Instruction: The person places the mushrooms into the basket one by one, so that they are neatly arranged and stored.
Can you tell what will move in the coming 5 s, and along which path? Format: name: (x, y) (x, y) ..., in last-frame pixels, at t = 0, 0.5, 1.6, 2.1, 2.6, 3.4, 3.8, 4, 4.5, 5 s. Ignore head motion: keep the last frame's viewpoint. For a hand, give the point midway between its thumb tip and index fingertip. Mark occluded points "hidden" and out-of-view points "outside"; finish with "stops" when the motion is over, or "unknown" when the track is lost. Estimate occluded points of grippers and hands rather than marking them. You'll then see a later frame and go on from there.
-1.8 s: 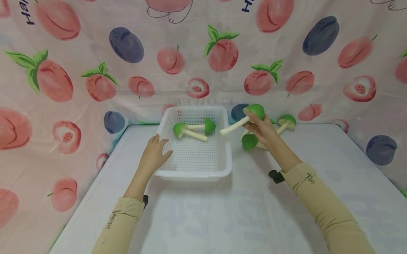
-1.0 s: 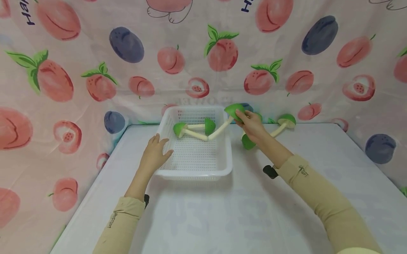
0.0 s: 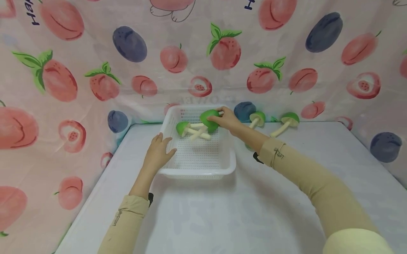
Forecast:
green-capped toy mushroom: (205, 126) (197, 128) (192, 133) (196, 138) (195, 141) (201, 138) stops
right hand: (213, 115) (201, 116) (195, 122) (198, 130) (197, 135) (208, 135) (208, 135) (207, 134) (202, 126) (200, 127)

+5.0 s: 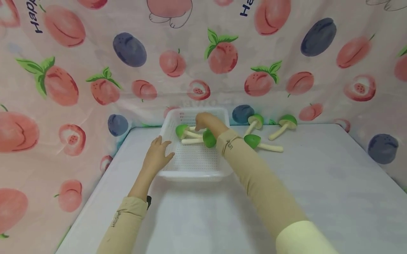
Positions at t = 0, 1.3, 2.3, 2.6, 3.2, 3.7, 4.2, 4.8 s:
right hand: (199, 129) (211, 124) (237, 135) (244, 139) (261, 141) (266, 146) stops

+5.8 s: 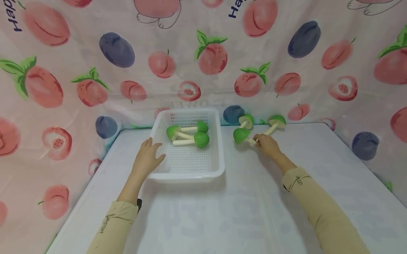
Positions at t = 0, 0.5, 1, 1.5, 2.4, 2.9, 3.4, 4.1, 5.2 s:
green-capped toy mushroom: (249, 140) (243, 136) (235, 136) (215, 135) (186, 130) (178, 129) (179, 132) (173, 140) (176, 149)
right hand: (255, 142) (248, 139) (240, 138) (226, 139) (198, 134) (190, 135) (187, 135) (181, 143) (184, 150)

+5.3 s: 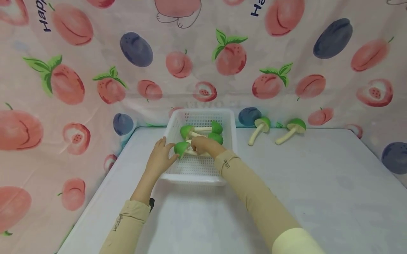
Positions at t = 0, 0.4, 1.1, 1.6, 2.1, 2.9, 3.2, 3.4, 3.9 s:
right hand: (197, 152) (197, 154) (198, 147) (197, 144) (196, 141) (191, 137) (196, 135) (201, 135) (216, 139)

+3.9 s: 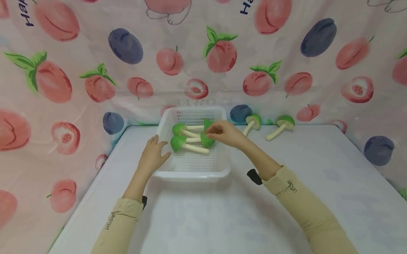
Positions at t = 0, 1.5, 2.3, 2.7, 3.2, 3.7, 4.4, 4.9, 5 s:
green-capped toy mushroom: (282, 126) (282, 126) (282, 126) (283, 126) (282, 127) (285, 127) (282, 126) (271, 129) (269, 128)
right hand: (207, 136) (260, 143) (272, 140) (274, 134) (276, 136) (276, 136) (277, 130) (272, 125) (271, 123)

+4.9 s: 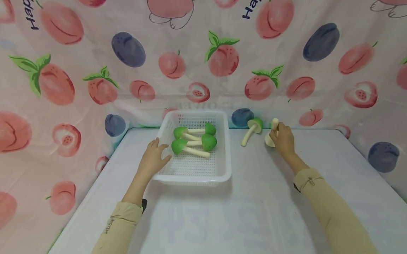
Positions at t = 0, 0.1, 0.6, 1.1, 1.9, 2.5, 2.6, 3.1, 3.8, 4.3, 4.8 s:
green-capped toy mushroom: (272, 133) (271, 132) (259, 128) (247, 128) (220, 135) (207, 144) (206, 144) (207, 147) (201, 153) (197, 159) (197, 159)
right hand: (274, 129) (273, 127) (264, 119) (248, 119) (207, 137) (193, 155) (193, 156) (189, 154) (194, 157) stops

